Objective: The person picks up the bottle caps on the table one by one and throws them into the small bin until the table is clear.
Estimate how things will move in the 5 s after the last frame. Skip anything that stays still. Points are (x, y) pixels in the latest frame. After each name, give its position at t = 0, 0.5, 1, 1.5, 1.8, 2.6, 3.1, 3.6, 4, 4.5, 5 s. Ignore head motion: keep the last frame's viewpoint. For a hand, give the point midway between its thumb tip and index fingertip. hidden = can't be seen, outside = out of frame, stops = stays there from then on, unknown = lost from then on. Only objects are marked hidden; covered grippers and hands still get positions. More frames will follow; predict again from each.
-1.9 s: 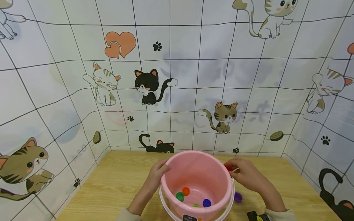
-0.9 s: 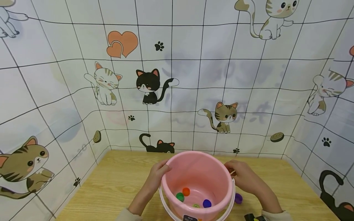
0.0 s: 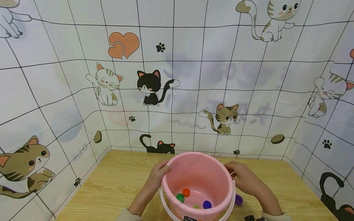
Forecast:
red bottle cap: (230, 170) (230, 169) (230, 166) (231, 163) (227, 164) (221, 169) (213, 174) (212, 175) (211, 176) (208, 176) (208, 176)
right hand: (225, 174) (226, 171) (229, 168) (230, 165) (227, 167) (219, 173) (213, 178) (211, 180) (210, 181) stops

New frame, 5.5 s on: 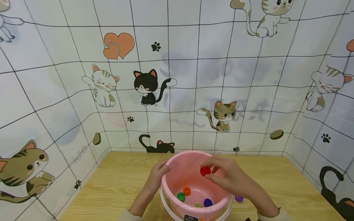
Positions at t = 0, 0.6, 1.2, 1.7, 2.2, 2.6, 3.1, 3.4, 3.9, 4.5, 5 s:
red bottle cap: (205, 171) (203, 154) (199, 151) (204, 151) (196, 192) stops
right hand: (205, 173) (203, 157) (200, 154) (204, 155) (212, 154) (234, 162) (238, 186) (235, 193) (239, 199) (244, 201) (246, 202)

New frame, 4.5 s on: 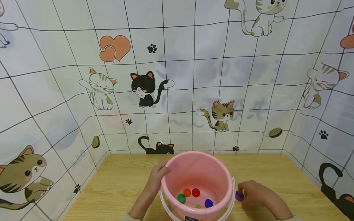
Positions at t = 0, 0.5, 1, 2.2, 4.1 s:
right hand: (245, 201) (246, 201) (245, 201) (238, 199) (236, 199)

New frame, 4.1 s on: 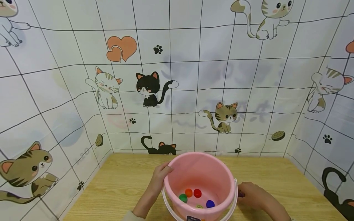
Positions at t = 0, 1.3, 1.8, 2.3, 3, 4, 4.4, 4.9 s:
purple bottle cap: (241, 194) hidden (241, 194) (241, 194) (241, 194) (245, 182) (244, 176) (242, 171)

